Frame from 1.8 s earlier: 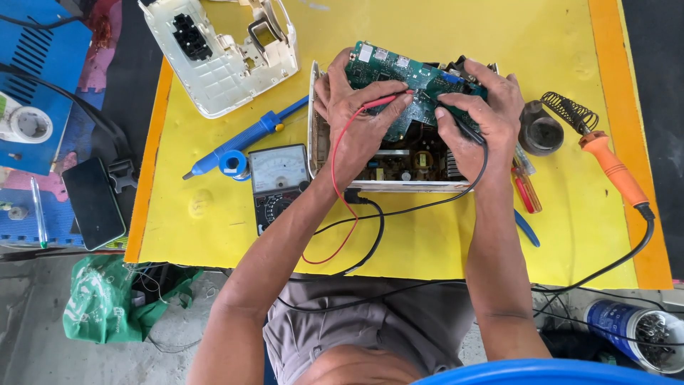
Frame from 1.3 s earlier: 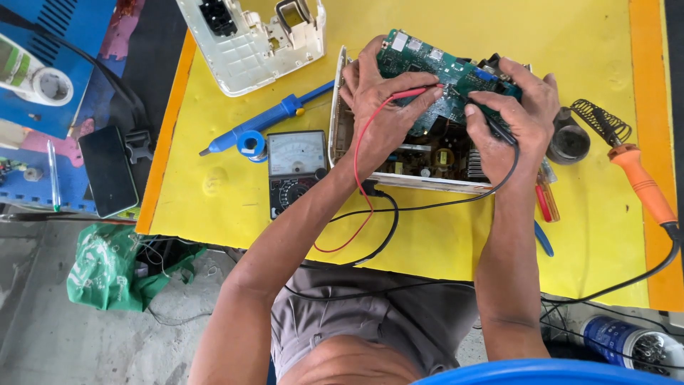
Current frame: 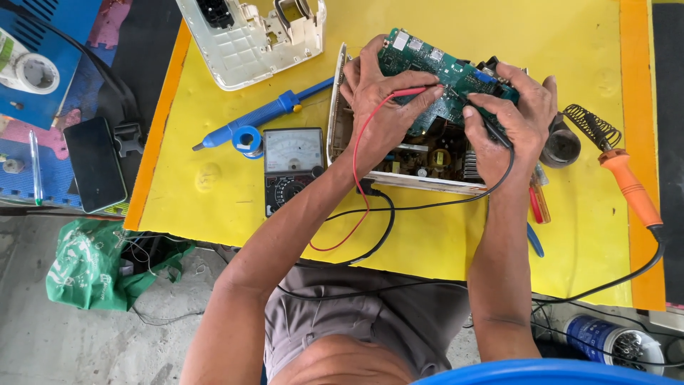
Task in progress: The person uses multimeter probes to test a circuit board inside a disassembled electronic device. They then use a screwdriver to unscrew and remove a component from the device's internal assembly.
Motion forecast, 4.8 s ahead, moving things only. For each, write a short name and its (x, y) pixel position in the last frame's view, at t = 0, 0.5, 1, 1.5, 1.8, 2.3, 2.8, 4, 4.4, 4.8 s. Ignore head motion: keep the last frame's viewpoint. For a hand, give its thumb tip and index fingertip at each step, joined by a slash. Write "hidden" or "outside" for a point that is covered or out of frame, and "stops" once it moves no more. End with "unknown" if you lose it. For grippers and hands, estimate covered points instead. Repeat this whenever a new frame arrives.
red multimeter probe: (415, 91) (415, 91) (416, 91) (416, 91) (414, 92) (414, 90) (389, 72) stops
black multimeter probe: (488, 124) (489, 125) (491, 125) (493, 125) (491, 125) (492, 126) (494, 124) (479, 113) (462, 106) (457, 107)
left hand: (441, 91)/(435, 81) (439, 91)/(435, 82) (439, 91)/(435, 83) (440, 91)/(436, 82) (441, 91)/(436, 81) (440, 89)/(436, 80) (407, 64)/(411, 68) (410, 67)/(408, 60) (411, 72)/(409, 62) (413, 74)/(410, 61)
right hand: (466, 106)/(469, 103) (466, 107)/(469, 101) (466, 104)/(470, 100) (470, 105)/(474, 101) (467, 105)/(472, 100) (467, 105)/(472, 99) (471, 107)/(478, 98) (457, 90)/(464, 80) (441, 85)/(446, 77) (437, 84)/(444, 75)

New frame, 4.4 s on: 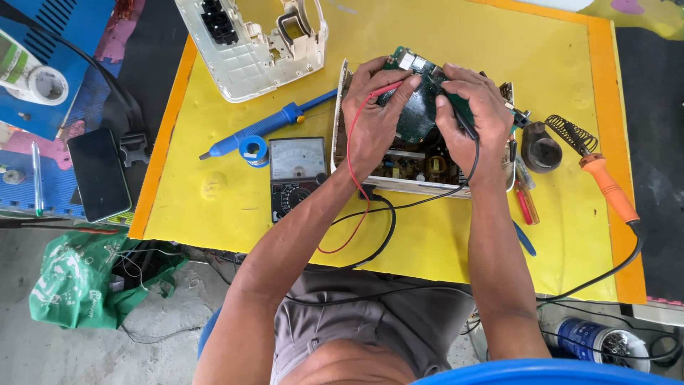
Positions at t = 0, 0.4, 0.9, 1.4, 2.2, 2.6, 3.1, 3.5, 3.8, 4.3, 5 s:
red multimeter probe: (391, 87) (392, 88) (391, 88) (391, 88) (399, 96) (399, 98) (406, 100) stops
black multimeter probe: (460, 113) (456, 115) (454, 114) (457, 115) (480, 133) (470, 133) stops
left hand: (413, 84)/(410, 75) (414, 86)/(411, 74) (413, 86)/(410, 74) (413, 86)/(410, 73) (422, 93)/(420, 92) (422, 93)/(418, 97) (426, 99)/(422, 97) stops
right hand: (440, 95)/(445, 88) (437, 94)/(443, 86) (436, 95)/(439, 85) (436, 96)/(440, 86) (459, 115)/(463, 109) (450, 118)/(459, 107) (447, 122)/(453, 115) stops

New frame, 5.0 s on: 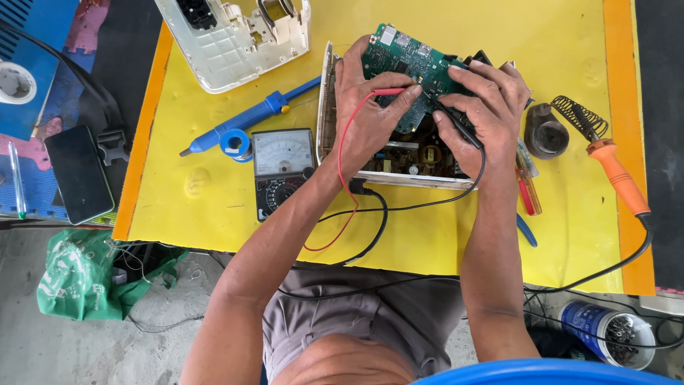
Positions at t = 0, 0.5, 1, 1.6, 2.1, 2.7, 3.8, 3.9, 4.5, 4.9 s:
left hand: (416, 89)/(411, 86) (416, 89)/(412, 85) (416, 90)/(412, 84) (417, 90)/(412, 86) (421, 91)/(417, 85) (426, 95)/(421, 85) stops

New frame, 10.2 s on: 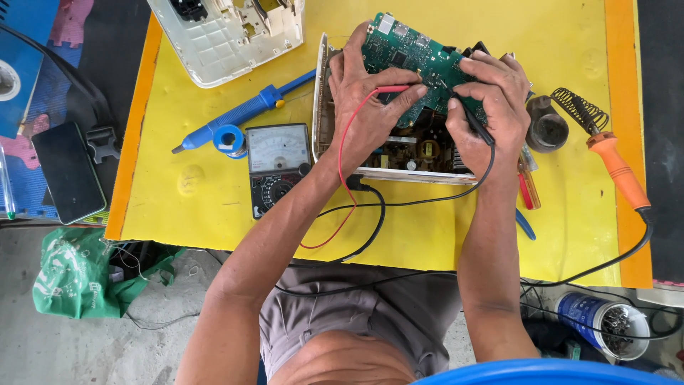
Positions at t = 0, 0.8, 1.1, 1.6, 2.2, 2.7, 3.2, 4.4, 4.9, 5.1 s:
green circuit board: (434, 73) (434, 72) (433, 73) (446, 83) (431, 123) (413, 155) (414, 166) (394, 155) stops
red multimeter probe: (398, 89) (397, 89) (398, 89) (382, 72) (338, 124) (317, 177) (317, 166) (390, 134) (382, 159) (399, 146)
black multimeter probe: (472, 120) (471, 118) (469, 117) (557, 105) (534, 168) (509, 186) (527, 143) (421, 102) (404, 130) (406, 135)
left hand: (424, 89)/(420, 82) (425, 89)/(419, 81) (425, 88)/(418, 80) (406, 68)/(407, 64) (365, 129)/(368, 128) (346, 170)/(349, 162) (329, 143)/(330, 116) (442, 132)/(414, 142) (390, 136)/(418, 118) (389, 132)/(421, 121)
right hand: (455, 94)/(460, 95) (450, 94)/(455, 92) (449, 93)/(454, 90) (552, 83)/(568, 59) (519, 132)/(523, 124) (494, 161)/(490, 154) (507, 130)/(516, 118) (418, 113)/(438, 46) (522, 188)/(539, 185) (529, 189)/(542, 188)

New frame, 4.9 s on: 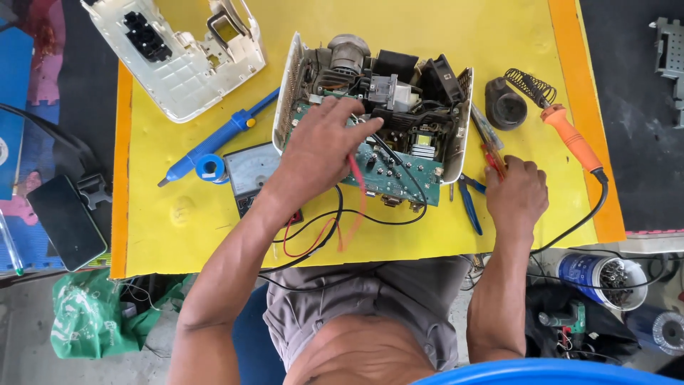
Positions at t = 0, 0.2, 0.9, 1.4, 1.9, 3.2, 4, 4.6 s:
green circuit board: (366, 157) (366, 157) (366, 157) (366, 157) (366, 157) (365, 144) stops
red multimeter probe: (352, 163) (367, 147) (255, 122) (249, 134) hidden (232, 145) stops
black multimeter probe: (370, 132) (374, 135) (263, 92) (260, 126) hidden (273, 121) stops
open white projector chassis: (375, 112) (375, 112) (375, 112) (375, 112) (379, 112) (387, 100) stops
red-handled screwdriver: (488, 151) (494, 148) (485, 34) (530, 11) (440, 37) (495, 124) (458, 199) (443, 194)
left hand: (356, 140)/(378, 120) (356, 136)/(384, 121) (255, 93)/(265, 70) (257, 157)/(266, 110) (304, 71)/(292, 56) (304, 166)/(309, 169) (328, 180)/(310, 166) (325, 169)/(310, 161)
right hand: (492, 166)/(508, 160) (498, 166)/(511, 163) (518, 15)/outside outside (411, 49)/(431, 33) (473, 93)/(481, 85) (435, 201)/(440, 171) (437, 182)/(436, 165)

